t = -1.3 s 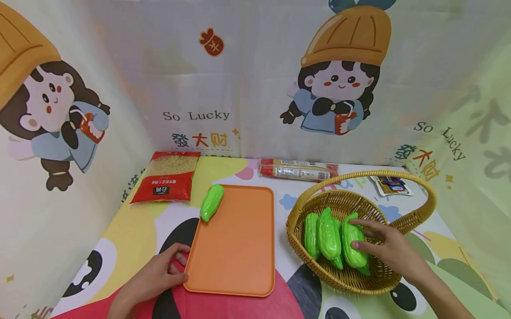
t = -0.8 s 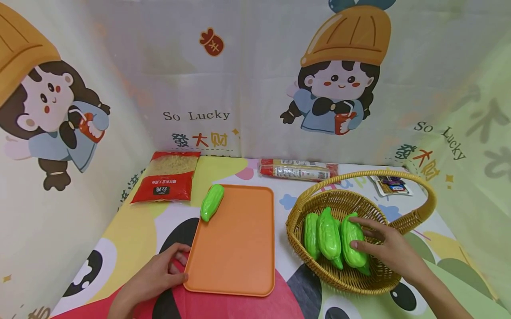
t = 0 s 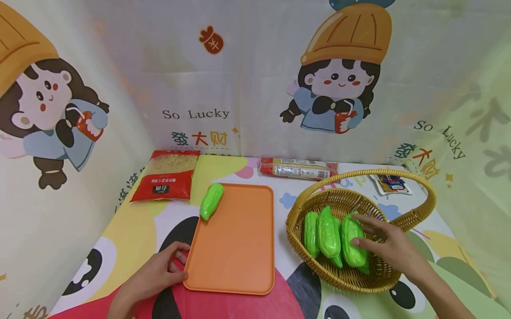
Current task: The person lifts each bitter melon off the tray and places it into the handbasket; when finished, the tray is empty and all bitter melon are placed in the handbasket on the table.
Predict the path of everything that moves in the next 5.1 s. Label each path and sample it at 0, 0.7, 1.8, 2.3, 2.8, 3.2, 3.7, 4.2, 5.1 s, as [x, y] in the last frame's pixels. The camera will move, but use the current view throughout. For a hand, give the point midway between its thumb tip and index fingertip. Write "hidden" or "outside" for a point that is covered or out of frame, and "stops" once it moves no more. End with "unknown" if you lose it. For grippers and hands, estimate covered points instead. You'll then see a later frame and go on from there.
green bitter melon: [212, 201] [212, 201] [212, 201] [209, 202] [209, 202] [209, 203] [207, 213] [246, 244] [356, 239]
right hand: [355, 228] [316, 237] [210, 191] [207, 190] [206, 190] [205, 193] [202, 199] [242, 232] [360, 224]

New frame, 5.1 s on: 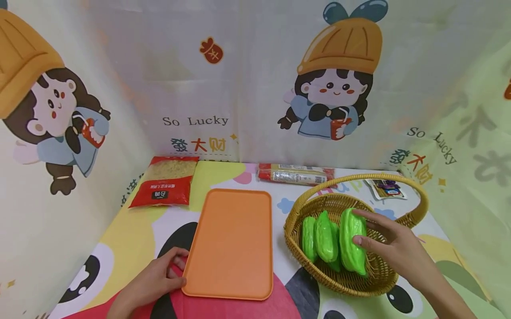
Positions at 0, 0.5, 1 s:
right hand: [355, 226] [349, 220] [344, 221]

